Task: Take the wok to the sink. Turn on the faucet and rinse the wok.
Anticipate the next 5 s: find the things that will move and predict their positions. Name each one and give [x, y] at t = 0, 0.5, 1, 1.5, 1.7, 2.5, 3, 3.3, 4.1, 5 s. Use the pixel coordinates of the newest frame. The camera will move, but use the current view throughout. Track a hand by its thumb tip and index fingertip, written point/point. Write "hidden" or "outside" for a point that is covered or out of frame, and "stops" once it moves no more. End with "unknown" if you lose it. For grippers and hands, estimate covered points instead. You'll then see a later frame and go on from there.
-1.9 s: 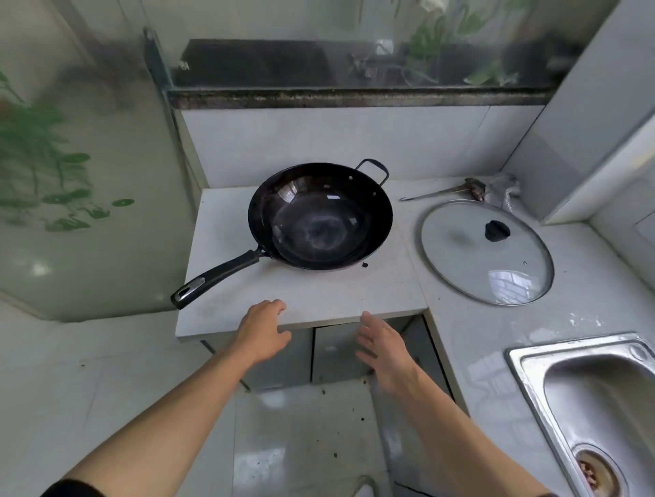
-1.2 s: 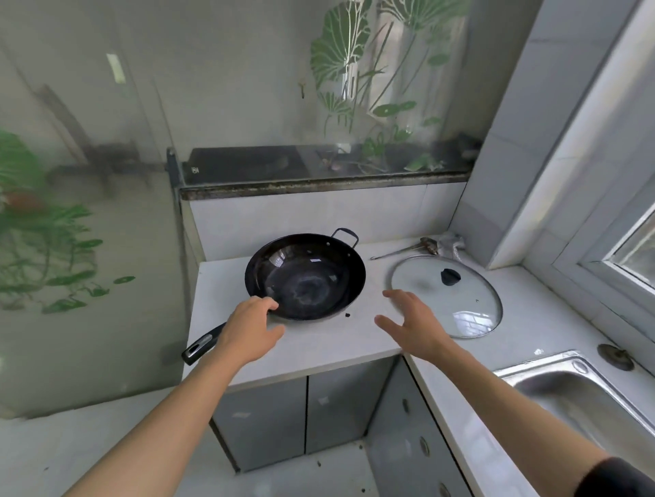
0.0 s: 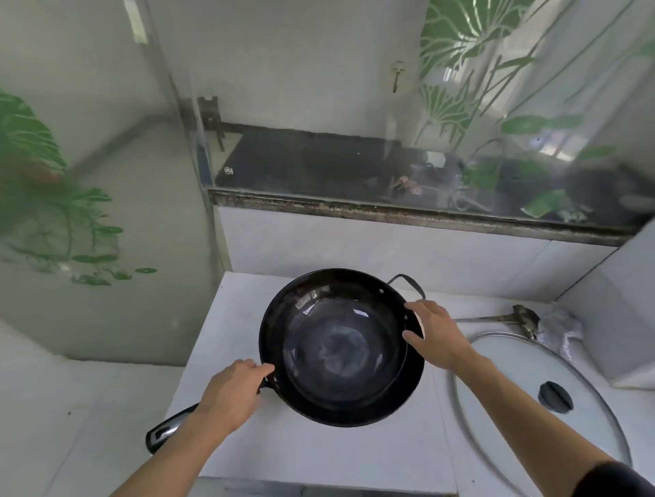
black wok with long handle: [342, 346] [343, 354] [343, 359] [351, 362] [357, 387] outside outside outside outside outside
left hand: [257, 385]/[275, 361] [246, 357]/[264, 330] [225, 393]/[259, 353] [231, 347]/[268, 327] [254, 324]/[290, 312] outside outside outside outside outside
right hand: [406, 334]/[408, 307] [424, 339]/[407, 285] [417, 345]/[393, 311] [445, 375]/[417, 326] [469, 444]/[445, 372] unknown

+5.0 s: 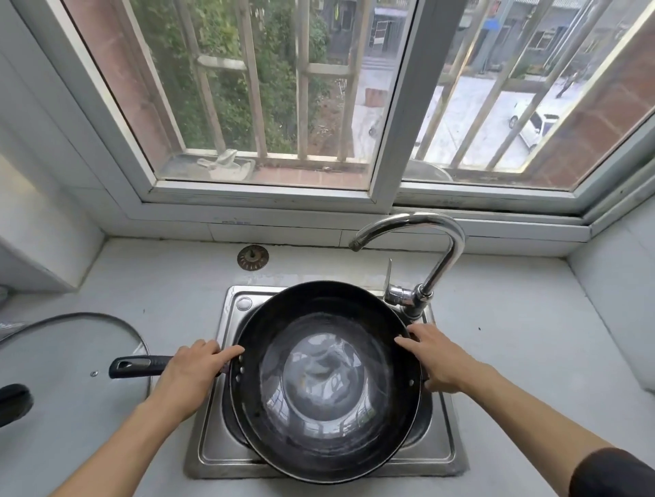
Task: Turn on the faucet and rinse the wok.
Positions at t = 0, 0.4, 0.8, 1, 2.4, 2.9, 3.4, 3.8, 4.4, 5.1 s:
black wok with long handle: [325, 381] [325, 383] [326, 377] [326, 379] [326, 380] [323, 383] [326, 382] [334, 394] [362, 394] [378, 380]
chrome faucet lever: [390, 285] [390, 285] [389, 271] [388, 272] [383, 276] [386, 288] [386, 288] [386, 288] [386, 288] hidden
left hand: [190, 392]/[233, 359] [185, 397]/[233, 362] [187, 393]/[235, 358] [188, 391]/[235, 357] [185, 391]/[233, 356] [181, 402]/[229, 350] [188, 391]/[226, 349] [179, 403]/[229, 358] [230, 374]/[266, 340] [264, 336]/[296, 312]
right hand: [422, 384]/[394, 333] [390, 310]/[381, 281] [387, 294]/[383, 288] [387, 299]/[382, 286] [390, 301]/[375, 283] [429, 391]/[400, 332] [423, 383]/[402, 331] [446, 384]/[411, 336] [499, 405]/[459, 356] [530, 420]/[494, 364]

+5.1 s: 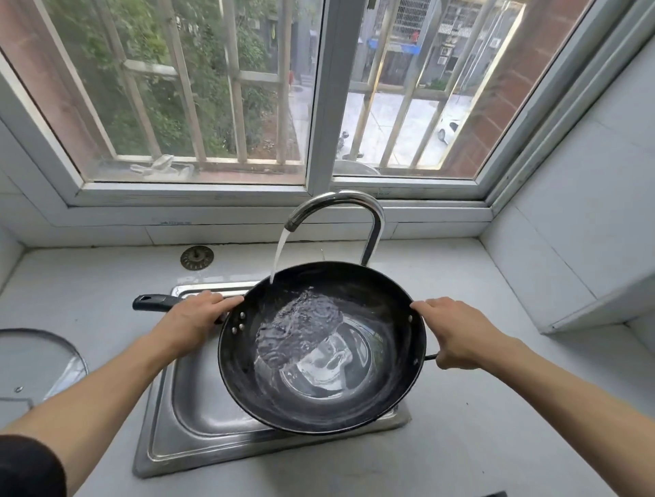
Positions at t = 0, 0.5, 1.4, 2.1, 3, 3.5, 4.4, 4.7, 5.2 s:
black wok with long handle: [322, 347] [325, 350] [331, 343] [323, 322] [311, 289] [287, 284] [218, 280] [199, 282] [188, 290]
left hand: [212, 325]/[242, 298] [217, 313]/[247, 288] [246, 299]/[257, 278] [214, 295]/[235, 268] [197, 286]/[208, 273] [167, 285]/[177, 275] [68, 291]/[80, 279] [46, 287]/[54, 278] [20, 285]/[39, 273]
right hand: [446, 356]/[417, 317] [444, 374]/[419, 328] [455, 402]/[435, 347] [433, 390]/[419, 317] [414, 332]/[401, 278] [385, 323]/[376, 270] [327, 301]/[315, 256] [309, 304]/[298, 257] [288, 313]/[288, 260]

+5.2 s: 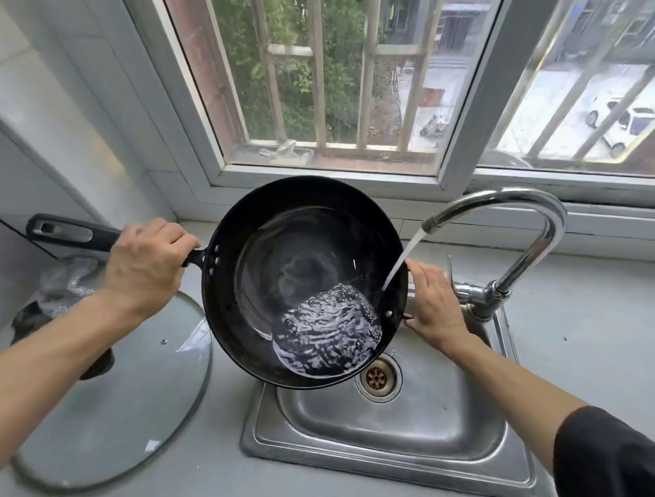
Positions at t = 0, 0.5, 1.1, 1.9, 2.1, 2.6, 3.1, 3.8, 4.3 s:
black wok with long handle: [305, 282] [295, 288] [296, 288] [293, 259] [283, 263] [300, 304] [310, 349] [356, 387] [395, 372]
left hand: [173, 257]/[188, 248] [161, 255]/[175, 247] [156, 261]/[174, 247] [157, 234]/[170, 221] [143, 247]/[157, 227] [161, 273]/[181, 257] [179, 312]/[197, 298] [225, 362]/[241, 351] [270, 343]/[284, 333]
right hand: [401, 323]/[409, 263] [389, 320]/[391, 266] [396, 317]/[392, 265] [390, 294]/[396, 235] [381, 295]/[383, 239] [405, 331]/[400, 272] [426, 371]/[404, 311] [500, 394]/[457, 342] [564, 386]/[509, 336]

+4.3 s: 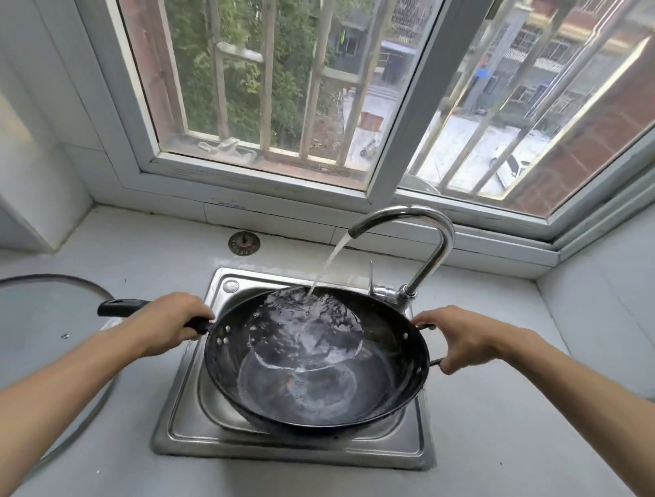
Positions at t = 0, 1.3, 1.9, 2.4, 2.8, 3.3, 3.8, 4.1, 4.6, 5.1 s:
black wok with long handle: [316, 361] [328, 390] [323, 394] [324, 396] [323, 392] [313, 364] [309, 326] [310, 326] [308, 351] [308, 379]
left hand: [195, 336]/[211, 326] [201, 354]/[214, 344] [187, 358]/[203, 349] [187, 366]/[202, 357] [187, 362]/[203, 350] [185, 341]/[195, 327] [179, 308]/[192, 290] [181, 305]/[193, 286] [177, 333]/[193, 309] [174, 357]/[187, 345]
right hand: [445, 365]/[410, 328] [467, 397]/[431, 366] [461, 394]/[421, 373] [466, 390]/[424, 373] [461, 388]/[419, 362] [436, 372]/[406, 330] [420, 342]/[404, 290] [420, 339]/[405, 287] [428, 357]/[407, 315] [434, 352]/[432, 339]

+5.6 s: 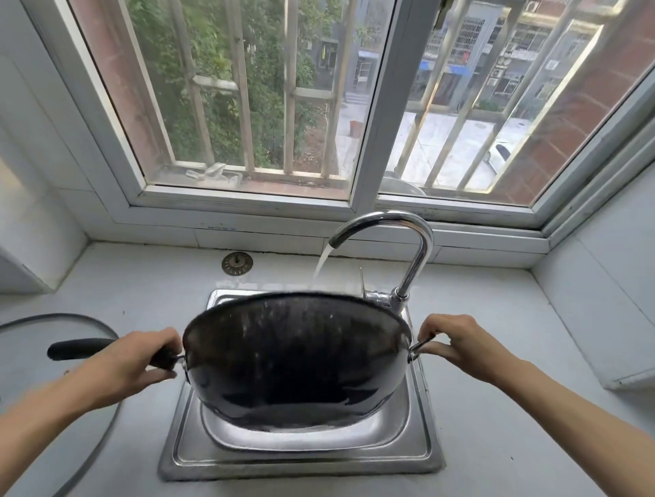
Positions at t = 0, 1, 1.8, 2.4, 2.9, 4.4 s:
black wok with long handle: [298, 360] [311, 332] [325, 329] [337, 323] [329, 317] [259, 304]
left hand: [169, 380]/[171, 360] [204, 351]/[198, 334] [224, 327]/[224, 310] [239, 310]/[241, 293] [228, 309]/[229, 292] [146, 324]/[149, 303]
right hand: [415, 348]/[424, 341] [407, 324]/[414, 320] [413, 334]/[419, 335] [425, 334]/[430, 341] [419, 329]/[424, 331] [356, 293]/[361, 295]

